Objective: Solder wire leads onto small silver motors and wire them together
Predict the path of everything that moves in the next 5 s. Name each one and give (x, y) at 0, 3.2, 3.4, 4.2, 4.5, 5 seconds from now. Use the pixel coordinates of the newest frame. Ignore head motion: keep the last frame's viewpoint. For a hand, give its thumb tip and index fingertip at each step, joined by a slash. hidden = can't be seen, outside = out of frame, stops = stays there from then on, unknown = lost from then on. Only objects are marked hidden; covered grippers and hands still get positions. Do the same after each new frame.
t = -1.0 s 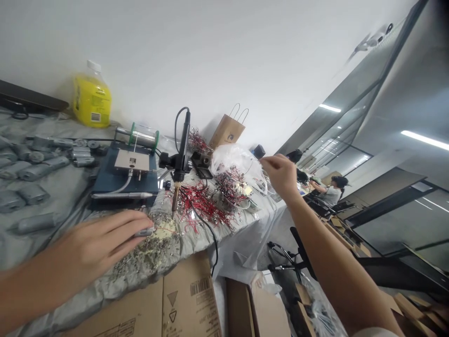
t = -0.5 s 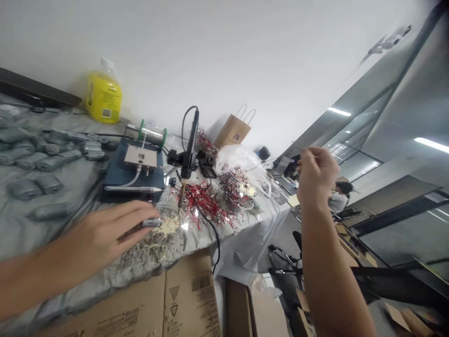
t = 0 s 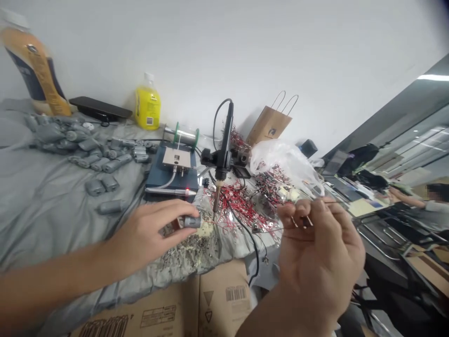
small silver motor: (192, 222) hidden (201, 221) stops
red and black wire lead with switch: (302, 221) (218, 222) stops
right hand: (316, 199)/(316, 205) (230, 230)/(223, 226) (230, 229)/(225, 228) (228, 226)/(222, 226) stops

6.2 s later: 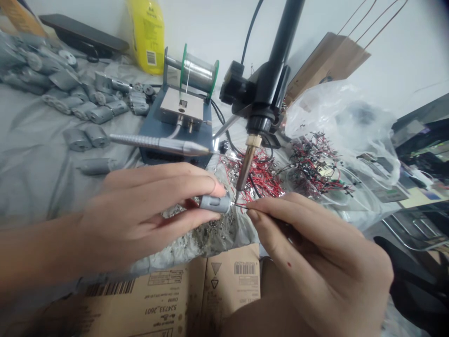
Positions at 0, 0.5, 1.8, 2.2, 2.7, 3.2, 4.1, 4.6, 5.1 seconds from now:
left hand: (211, 203)/(220, 197) (207, 201)/(219, 194) (211, 199)/(220, 189) (204, 196)/(223, 188) (206, 201)/(221, 191) (200, 195)/(219, 190) (199, 190)/(219, 184) (217, 195)/(221, 185) (217, 193)/(221, 182)
right hand: (252, 212)/(246, 216) (255, 215)/(251, 215) (259, 212)/(256, 215) (260, 214)/(254, 216) (258, 216)/(254, 215) (258, 213)/(255, 214) (258, 209)/(259, 213) (260, 207)/(255, 212) (262, 205)/(256, 210)

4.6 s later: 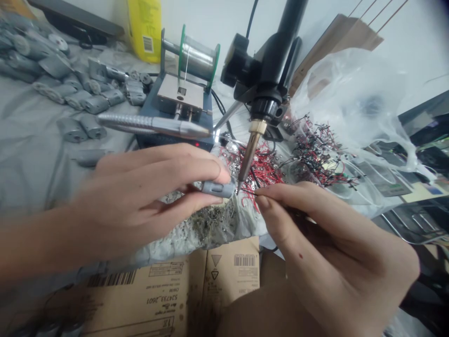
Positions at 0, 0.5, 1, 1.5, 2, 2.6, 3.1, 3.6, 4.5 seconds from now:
left hand: (218, 185)/(222, 175) (218, 183)/(223, 173) (221, 186)/(225, 175) (213, 183)/(222, 176) (210, 183)/(224, 178) (210, 181)/(222, 178) (207, 184)/(221, 181) (208, 186)/(219, 183) (218, 193)/(224, 187)
right hand: (263, 198)/(258, 203) (266, 196)/(259, 201) (267, 198)/(260, 203) (264, 200)/(259, 204) (265, 202)/(257, 205) (261, 204)/(256, 206) (259, 205)/(254, 204) stops

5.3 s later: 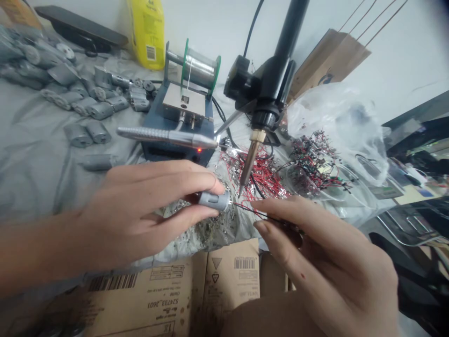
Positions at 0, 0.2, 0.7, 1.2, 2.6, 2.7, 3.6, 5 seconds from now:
small silver motor: (214, 200) (212, 224) hidden hidden hidden hidden outside outside
red and black wire lead with switch: (251, 211) (269, 242) hidden hidden hidden hidden hidden hidden
left hand: (216, 203)/(224, 193) (221, 223)/(226, 213) unknown
right hand: (261, 223)/(255, 215) (291, 265)/(281, 231) unknown

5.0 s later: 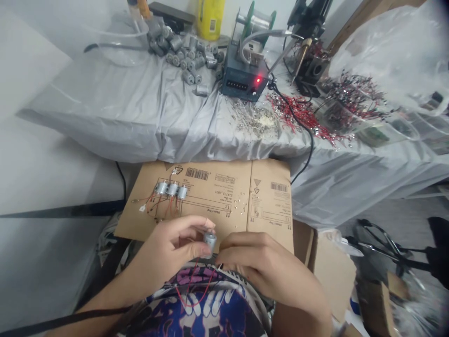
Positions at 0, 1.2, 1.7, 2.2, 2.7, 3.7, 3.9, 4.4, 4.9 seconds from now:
small silver motor: (209, 242) (205, 240) (202, 238) (200, 238) (199, 237) (202, 196) (203, 205) (202, 220) (206, 230)
red and black wire lead with switch: (200, 295) (207, 277) (204, 265) (204, 264) (204, 262) (198, 222) (199, 234) (200, 249) (204, 262)
left hand: (209, 245)/(212, 230) (209, 254)/(209, 227) (200, 246)/(207, 231) (195, 240)/(205, 233) (194, 238)/(205, 232) (201, 197)/(205, 193) (201, 205)/(207, 200) (198, 220)/(207, 214) (202, 235)/(210, 223)
right hand: (224, 261)/(211, 275) (214, 244)/(215, 237) (210, 244)/(213, 238) (208, 242)/(207, 226) (207, 239)/(204, 224) (221, 225)/(217, 213) (204, 218)/(203, 206) (208, 223)/(209, 227) (208, 235)/(209, 241)

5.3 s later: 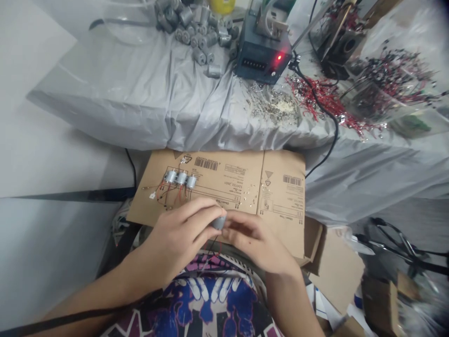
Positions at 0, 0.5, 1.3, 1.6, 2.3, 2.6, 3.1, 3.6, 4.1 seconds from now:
small silver motor: (218, 222) (220, 224) (218, 214) (216, 214) (212, 210) (217, 202) (208, 191) (203, 188) (201, 184)
red and black wire lead with switch: (214, 253) (218, 250) (217, 242) (215, 243) (208, 239) (207, 230) (202, 215) (197, 210) (193, 205)
left hand: (212, 223)/(225, 216) (209, 223)/(216, 216) (208, 222)/(214, 208) (206, 219)/(210, 206) (203, 214)/(204, 203) (189, 200)/(197, 196) (199, 208)/(205, 207) (197, 206)/(201, 203) (174, 181)/(181, 171)
right hand: (221, 234)/(214, 231) (219, 227)/(217, 236) (217, 215)/(213, 205) (215, 221)/(216, 206) (210, 221)/(212, 202) (214, 213)/(219, 197) (206, 197)/(209, 189) (202, 192)/(202, 184) (200, 190)/(200, 181)

